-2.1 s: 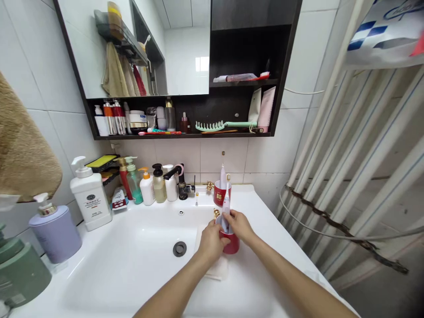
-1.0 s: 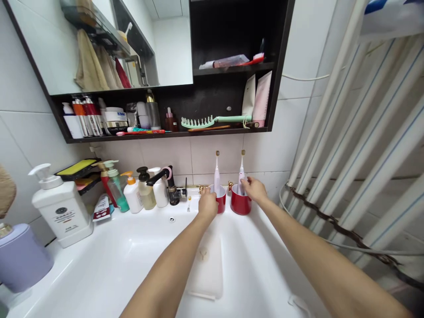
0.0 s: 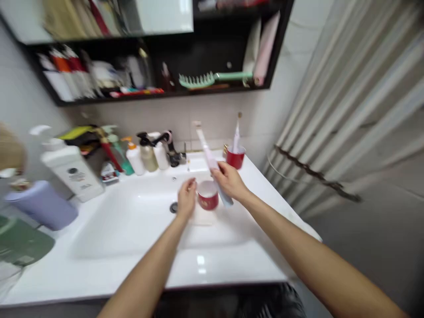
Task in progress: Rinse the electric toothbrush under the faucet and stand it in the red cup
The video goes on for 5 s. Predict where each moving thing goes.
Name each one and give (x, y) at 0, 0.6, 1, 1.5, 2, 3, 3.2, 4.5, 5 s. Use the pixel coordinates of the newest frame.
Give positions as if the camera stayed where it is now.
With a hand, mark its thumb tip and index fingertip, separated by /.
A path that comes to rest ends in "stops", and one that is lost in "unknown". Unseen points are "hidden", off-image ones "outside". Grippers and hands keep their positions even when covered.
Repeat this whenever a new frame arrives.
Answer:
pink and blue electric toothbrush: (215, 171) (204, 201) (211, 215) (212, 221) (211, 218) (215, 208) (212, 204) (211, 207) (212, 216)
white toothbrush head: (188, 163) (188, 163) (188, 163) (188, 163) (188, 163) (188, 162) (188, 162) (185, 161) (188, 172)
white toothbrush head: (200, 133) (190, 175) (193, 174) (186, 177) (182, 175) (188, 158) (193, 159) stops
left hand: (195, 184)/(196, 180) (196, 179)/(199, 182) (197, 184)/(202, 185) (194, 184)/(196, 186) (192, 183)/(195, 185) (192, 166)/(193, 168) (196, 167)/(195, 168) (187, 167)/(188, 169) (191, 173)/(191, 177)
right hand: (210, 169)/(209, 169) (211, 207)/(209, 207) (212, 213)/(205, 204) (205, 214)/(198, 208) (205, 214)/(198, 204) (212, 205)/(209, 194) (210, 205)/(207, 195) (208, 206)/(204, 197) (205, 209)/(199, 201)

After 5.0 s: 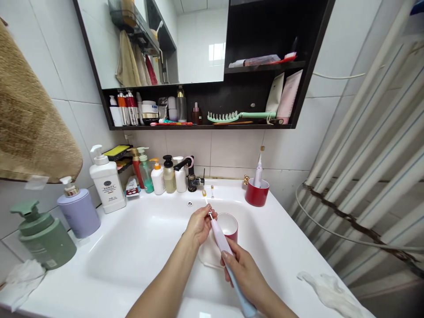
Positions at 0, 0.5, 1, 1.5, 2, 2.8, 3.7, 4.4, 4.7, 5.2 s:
red cup with gold handle: (228, 229) (228, 229) (228, 229) (228, 229) (228, 229) (228, 229) (229, 238) (233, 203) (236, 193) (235, 190)
pink and blue electric toothbrush: (230, 261) (230, 261) (232, 258) (233, 257) (233, 258) (232, 256) (235, 208) (232, 184) (233, 173) (234, 172)
white toothbrush head: (207, 201) (206, 200) (212, 200) (213, 200) (215, 200) (214, 199) (244, 166) (233, 159) (232, 154) (233, 153)
left hand: (210, 205)/(210, 208) (213, 207)/(211, 209) (219, 210)/(220, 213) (220, 211)/(222, 215) (223, 212)/(225, 217) (221, 211)/(222, 215) (222, 236)/(224, 226) (233, 205)/(230, 202) (233, 190)/(234, 190) (232, 188)/(233, 179)
right hand: (223, 250)/(216, 239) (224, 250)/(219, 238) (227, 248)/(222, 235) (228, 248)/(223, 235) (228, 247)/(220, 237) (227, 246)/(220, 236) (234, 200)/(233, 200) (230, 184)/(229, 186) (234, 176)/(234, 174) (239, 185)/(236, 178)

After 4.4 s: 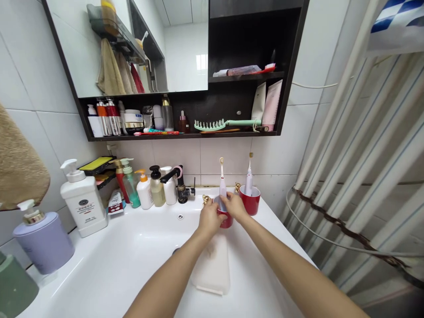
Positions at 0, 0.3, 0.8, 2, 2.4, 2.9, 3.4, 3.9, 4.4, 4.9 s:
red cup with gold handle: (250, 201) (250, 201) (250, 201) (250, 201) (245, 202) (248, 226) (215, 246) (213, 248) (215, 241) (215, 241)
red cup with gold handle: (224, 216) (227, 203) (226, 200) hidden (226, 198) stops
electric toothbrush with cartoon print: (249, 182) (249, 182) (249, 182) (249, 182) (249, 182) (251, 204) (206, 230) (203, 238) (200, 253) (197, 250)
pink and blue electric toothbrush: (223, 194) (223, 182) stops
white toothbrush head: (250, 161) (250, 161) (250, 161) (250, 161) (250, 161) (252, 174) (198, 195) (171, 196) (174, 209) (172, 209)
left hand: (224, 218)/(221, 215) (224, 200)/(225, 200) (223, 198)/(224, 189) (190, 177)/(212, 208) (202, 233)/(210, 255) (213, 236)/(214, 242) (205, 216)/(205, 211) (184, 214)/(186, 210) (182, 218)/(183, 218) (179, 218)/(180, 217)
right hand: (220, 195)/(220, 196) (224, 185)/(225, 182) (230, 195)/(226, 187) (240, 185)/(230, 216) (244, 196)/(246, 192) (247, 228)/(248, 228) (213, 255)/(213, 254) (220, 245)/(214, 234) (204, 265)/(204, 271) (202, 266)/(200, 268)

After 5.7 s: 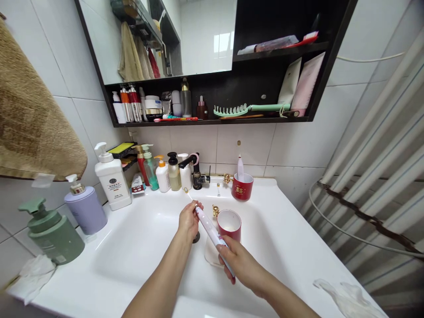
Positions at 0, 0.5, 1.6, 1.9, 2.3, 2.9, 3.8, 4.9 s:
electric toothbrush with cartoon print: (213, 235) (215, 238) (231, 217) (234, 215) (238, 218) (212, 239) (214, 236) (216, 235)
white toothbrush head: (218, 189) (218, 189) (218, 189) (218, 189) (217, 188) (188, 193) (193, 191) (199, 190)
white toothbrush head: (189, 195) (189, 195) (213, 186) stops
left hand: (196, 202)/(196, 202) (196, 202)/(196, 203) (214, 192)/(211, 191) (223, 192)/(218, 192) (214, 195)/(212, 195) (194, 198)/(193, 201) (197, 196)/(199, 201) (205, 198)/(206, 204)
right hand: (219, 246)/(219, 253) (219, 243)/(219, 252) (230, 229)/(228, 236) (232, 227)/(229, 234) (234, 225)/(231, 231) (218, 244)/(218, 252) stops

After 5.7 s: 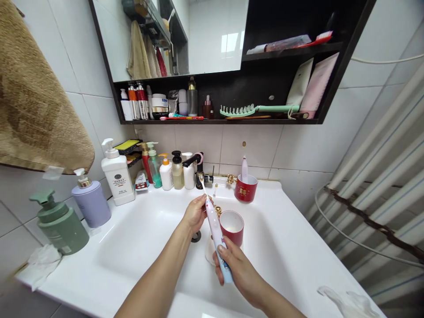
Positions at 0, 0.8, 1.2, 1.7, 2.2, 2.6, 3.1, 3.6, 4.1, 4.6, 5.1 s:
red cup with gold handle: (232, 228) (231, 233) (233, 236) (276, 218) (277, 198) (272, 193) stops
red cup with gold handle: (246, 188) (246, 188) (246, 188) (246, 188) (246, 188) (250, 193) (237, 237) (233, 228) stops
electric toothbrush with cartoon print: (217, 235) (241, 197) (234, 210) (278, 192) (276, 174) stops
pink and blue electric toothbrush: (244, 170) (244, 170) (244, 170) (244, 170) (244, 170) (247, 173) (239, 212) (244, 239) (222, 235) (216, 232) (217, 234)
white toothbrush head: (244, 148) (244, 148) (244, 148) (244, 148) (244, 148) (249, 152) (245, 176) (225, 179) (197, 192) (194, 191) (192, 192)
white toothbrush head: (203, 185) (255, 158) (237, 177) (282, 160) (280, 152) stops
left hand: (208, 195)/(210, 200) (224, 219)/(224, 215) (231, 239)/(230, 234) (279, 219)/(275, 213) (274, 191)/(277, 188) (248, 195)/(251, 192) (230, 240)/(239, 239) (223, 221)/(227, 212) (205, 200)/(206, 202) (200, 198)/(200, 200) (198, 198)/(199, 200)
right hand: (220, 242)/(217, 251) (236, 202)/(234, 201) (233, 210)/(231, 213) (278, 191)/(273, 196) (275, 177)/(274, 177) (278, 173)/(280, 170) (240, 203)/(238, 205) (236, 216)/(230, 220) (223, 237)/(221, 245) (217, 239)/(217, 245) (219, 242)/(217, 246)

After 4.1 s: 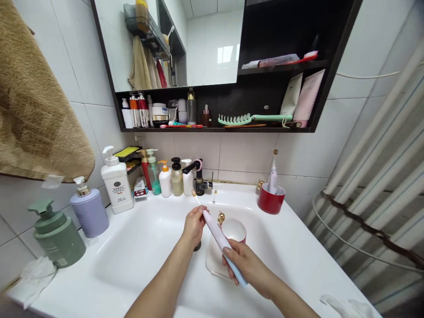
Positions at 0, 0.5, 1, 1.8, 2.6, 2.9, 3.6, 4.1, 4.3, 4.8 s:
pink and blue electric toothbrush: (223, 243) (216, 239) (217, 241) (234, 228) (230, 232) (219, 246) stops
white toothbrush head: (197, 199) (194, 198) (192, 199) hidden (222, 197) stops
white toothbrush head: (215, 195) (215, 195) (215, 195) hidden (210, 193) (195, 197) (197, 196) stops
right hand: (223, 245)/(222, 254) (218, 247)/(218, 254) (219, 251)/(218, 255) (234, 233)/(230, 231) (233, 237)/(228, 239) (222, 249)/(219, 253) (220, 250)/(219, 258) (221, 248)/(220, 256) stops

